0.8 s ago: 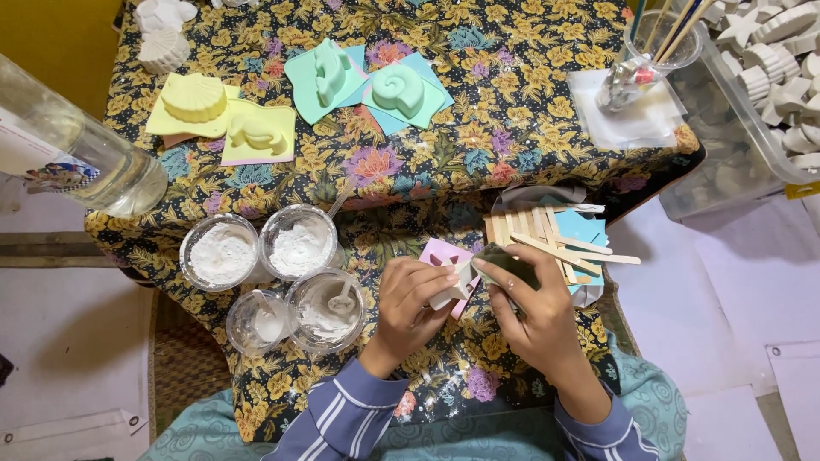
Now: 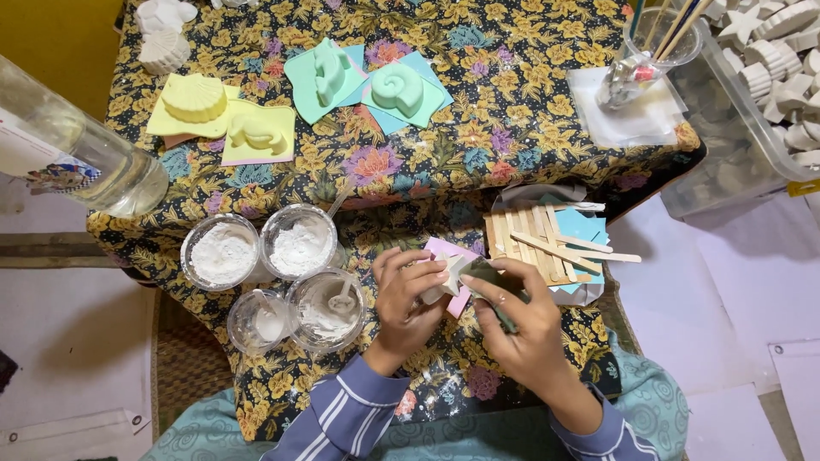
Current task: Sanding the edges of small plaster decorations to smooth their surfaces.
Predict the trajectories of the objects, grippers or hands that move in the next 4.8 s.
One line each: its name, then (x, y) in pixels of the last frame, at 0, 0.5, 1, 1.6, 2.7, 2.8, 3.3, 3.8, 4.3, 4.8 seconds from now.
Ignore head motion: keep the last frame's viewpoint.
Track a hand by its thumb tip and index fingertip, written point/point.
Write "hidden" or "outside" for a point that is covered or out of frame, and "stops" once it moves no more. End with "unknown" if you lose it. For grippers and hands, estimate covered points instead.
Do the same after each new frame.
white plaster starfish: (450, 278) (448, 279) (448, 279) (446, 278) (448, 276) (448, 275) (444, 268) (457, 259) (456, 268) (454, 259)
dark green sandpaper piece: (495, 288) (487, 295) (486, 295) (484, 301) (487, 293) (486, 285) (487, 299) (520, 279) (520, 255) (524, 256)
left hand: (453, 283)/(443, 276) (450, 283)/(440, 277) (450, 282)/(442, 276) (447, 286)/(433, 278) (450, 283)/(441, 277) (450, 283)/(442, 276) (451, 281)/(430, 259) (446, 265)/(446, 247) (454, 282)/(449, 243) (437, 263)/(441, 245)
right hand: (479, 300)/(468, 277) (471, 309)/(466, 284) (465, 308)/(462, 281) (464, 316)/(465, 287) (472, 306)/(463, 281) (473, 298)/(465, 272) (470, 311)/(469, 277) (529, 260)/(534, 218) (512, 266)/(469, 257) (518, 269)/(474, 252)

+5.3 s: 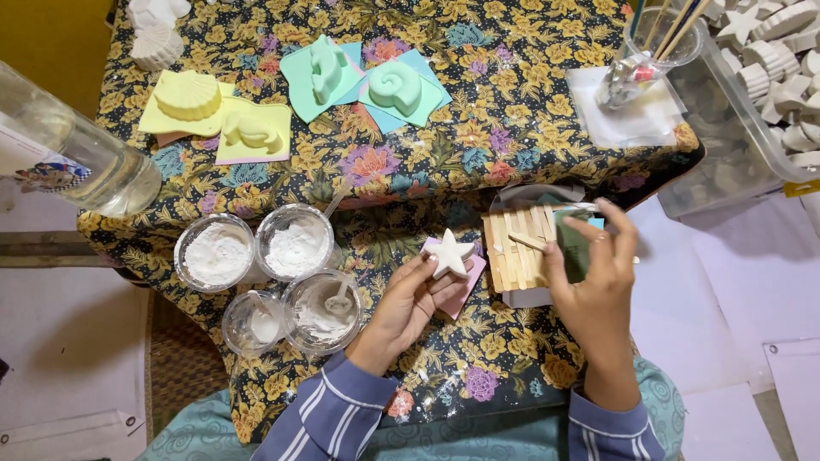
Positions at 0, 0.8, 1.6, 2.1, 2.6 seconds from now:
white plaster starfish: (450, 254) (473, 257) (526, 270) (529, 261) (529, 254)
dark green sandpaper piece: (573, 242) (574, 272) stops
left hand: (433, 258)/(448, 253) (457, 264)/(459, 234) (436, 253)/(465, 240) (515, 291)/(507, 271) (487, 307)/(484, 266)
right hand: (553, 244)/(568, 222) (474, 302)/(505, 216) (518, 291)/(543, 259) (512, 278)/(552, 257) (511, 271)/(551, 251)

